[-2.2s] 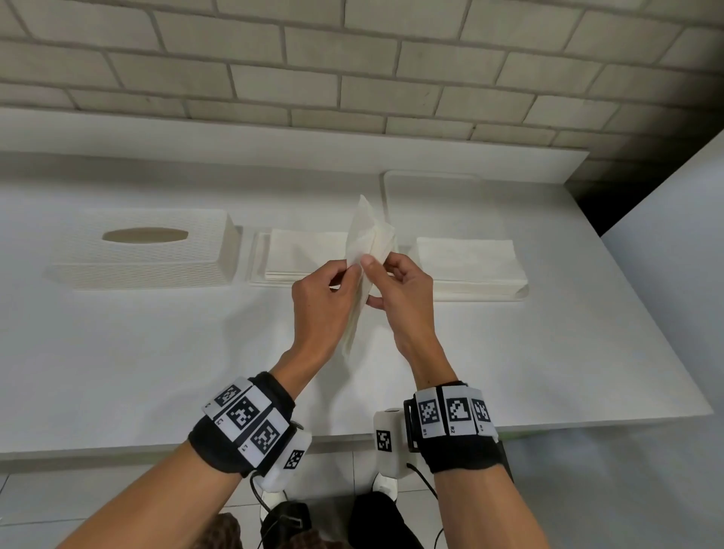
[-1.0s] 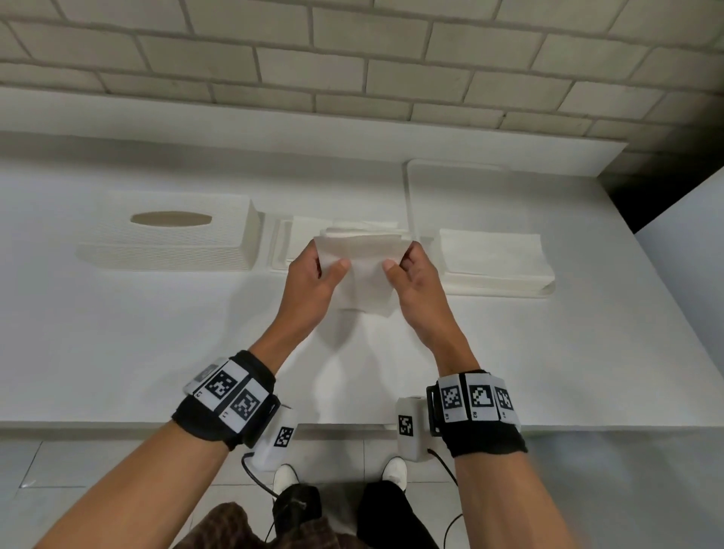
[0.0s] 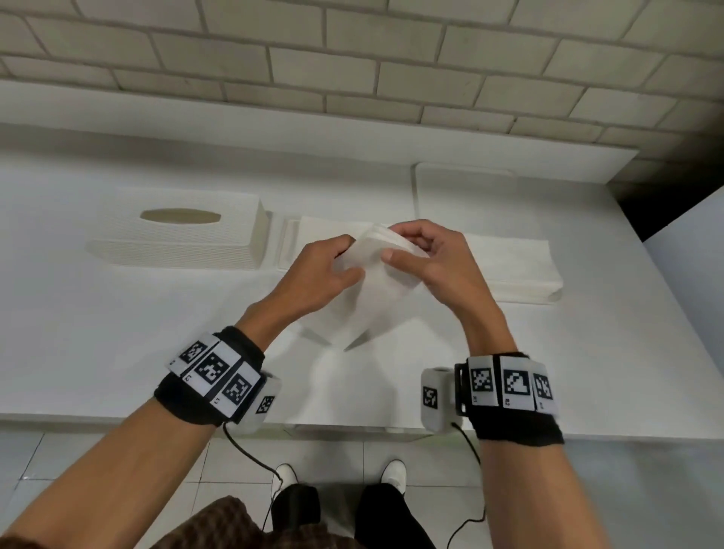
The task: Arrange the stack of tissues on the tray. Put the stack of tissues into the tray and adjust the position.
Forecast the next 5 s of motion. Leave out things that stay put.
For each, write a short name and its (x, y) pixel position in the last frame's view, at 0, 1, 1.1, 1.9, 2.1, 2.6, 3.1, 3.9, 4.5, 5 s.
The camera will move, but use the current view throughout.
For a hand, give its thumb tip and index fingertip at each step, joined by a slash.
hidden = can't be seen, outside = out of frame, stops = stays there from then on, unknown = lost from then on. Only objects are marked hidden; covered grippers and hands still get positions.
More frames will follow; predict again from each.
thin stack of white tissues: (364, 283) (353, 294) (353, 294) (361, 227) (357, 226) (354, 237) stops
stack of white tissues: (506, 264) (506, 264) (506, 264) (506, 264) (506, 264) (506, 264) (506, 264) (494, 259) (508, 253) (516, 242)
left hand: (361, 267)/(362, 259) (317, 298)/(316, 282) (315, 298)/(316, 281) (316, 229)/(309, 214) (315, 225)/(306, 210) (314, 240)/(310, 238) (344, 205)/(333, 187) (461, 251)/(455, 253) (517, 234)/(490, 235) (516, 226)/(506, 224)
right hand: (385, 252)/(388, 237) (393, 304)/(389, 290) (393, 305)/(389, 291) (409, 229)/(418, 217) (403, 225)/(413, 215) (398, 240)/(406, 231) (444, 217)/(447, 214) (536, 261)/(544, 261) (535, 261)/(549, 255) (545, 249)/(549, 255)

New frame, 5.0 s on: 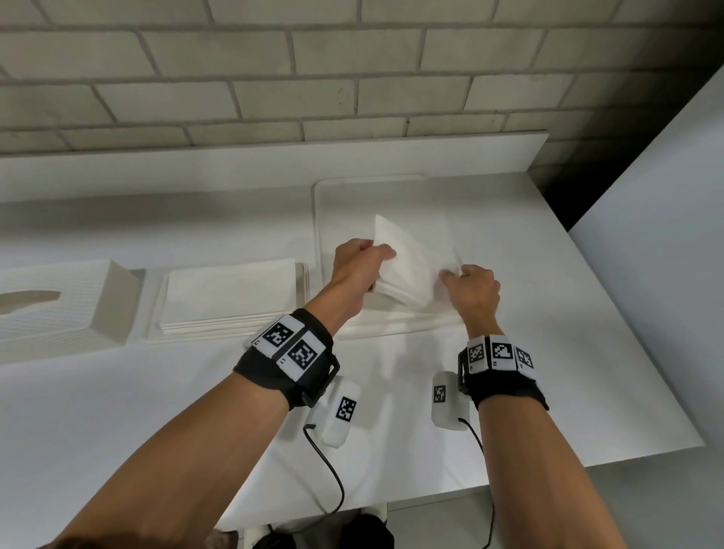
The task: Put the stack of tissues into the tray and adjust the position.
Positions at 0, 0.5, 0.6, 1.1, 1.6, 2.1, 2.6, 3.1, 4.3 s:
stack of white tissues: (412, 266) (403, 220) (357, 249) (217, 353) (219, 363) (217, 365) (214, 318) (228, 278) (226, 287)
left hand: (396, 254)/(387, 253) (341, 202)/(339, 198) (301, 235)/(305, 228) (159, 366)/(162, 362) (159, 387)/(159, 352) (154, 386)/(149, 356) (142, 321)/(145, 309) (172, 285)/(174, 281) (347, 296)/(345, 298)
right hand: (446, 268)/(457, 270) (482, 236)/(435, 236) (469, 234)/(403, 249) (260, 343)/(264, 332) (278, 373)/(257, 344) (273, 376)/(266, 350) (276, 311)/(275, 295) (284, 275)/(282, 274) (460, 283)/(466, 280)

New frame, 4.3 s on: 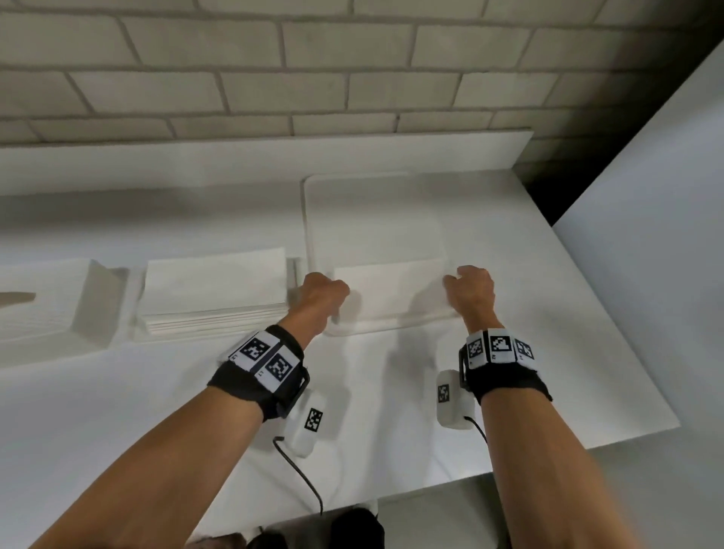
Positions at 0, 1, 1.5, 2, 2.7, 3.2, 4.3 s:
stack of white tissues: (391, 290) (403, 264) (381, 241) (197, 376) (191, 373) (192, 370) (192, 259)
left hand: (341, 292)/(338, 294) (396, 251)/(378, 246) (319, 226)/(323, 219) (152, 381)/(155, 379) (143, 392)/(127, 354) (138, 383)/(135, 356) (137, 270)/(124, 263)
right hand: (452, 278)/(457, 275) (446, 255)/(442, 284) (446, 252)/(397, 263) (263, 352)/(262, 344) (263, 383)/(249, 353) (265, 366)/(258, 340) (269, 250)/(267, 252)

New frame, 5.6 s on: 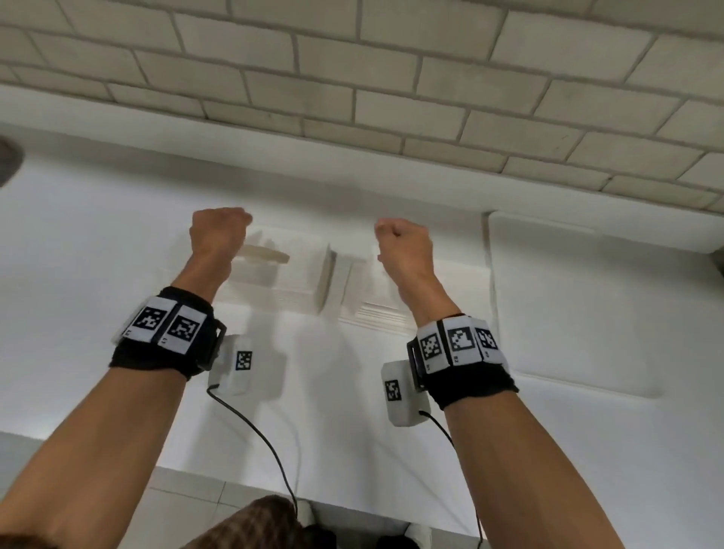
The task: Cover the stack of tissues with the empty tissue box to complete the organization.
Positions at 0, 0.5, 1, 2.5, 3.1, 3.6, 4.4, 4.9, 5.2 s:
white woven tissue box cover: (256, 267) (251, 263) (354, 195) (419, 305) (415, 319) stops
left hand: (248, 215)/(245, 210) (192, 252)/(187, 260) (277, 180)/(277, 188) (366, 294)/(346, 287) (349, 315)/(342, 300) (349, 278)/(333, 274) (354, 273)/(339, 267) (412, 313)/(412, 299) (416, 315)/(412, 303)
right hand: (384, 227)/(373, 232) (310, 263)/(324, 263) (439, 193)/(448, 184) (491, 323)/(482, 312) (494, 346)/(488, 327) (504, 306)/(502, 301) (491, 295)/(485, 290) (431, 311)/(422, 302) (429, 310)/(420, 303)

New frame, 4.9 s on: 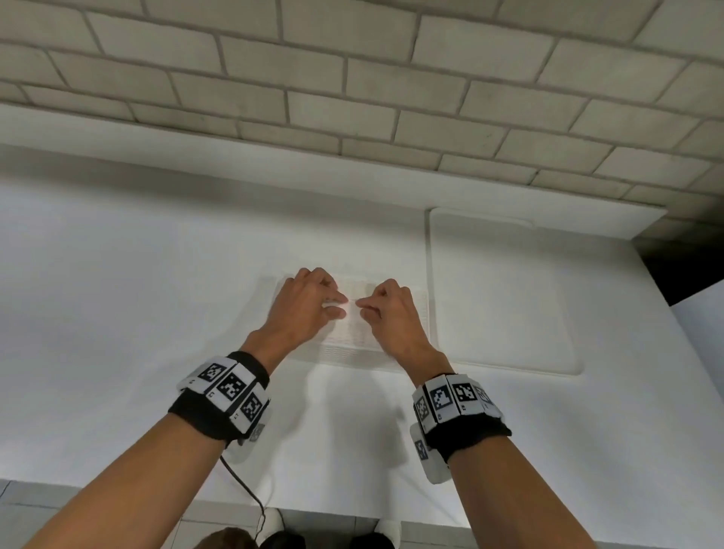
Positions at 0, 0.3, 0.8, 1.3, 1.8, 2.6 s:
left hand: (346, 310)/(347, 296) (351, 312)/(348, 300) (334, 307)/(342, 311) (338, 306)/(342, 304) (338, 302)/(342, 306) (264, 266)/(283, 285)
right hand: (365, 307)/(357, 299) (364, 306)/(356, 300) (351, 308)/(350, 307) (360, 307)/(352, 310) (358, 303)/(349, 305) (445, 289)/(422, 295)

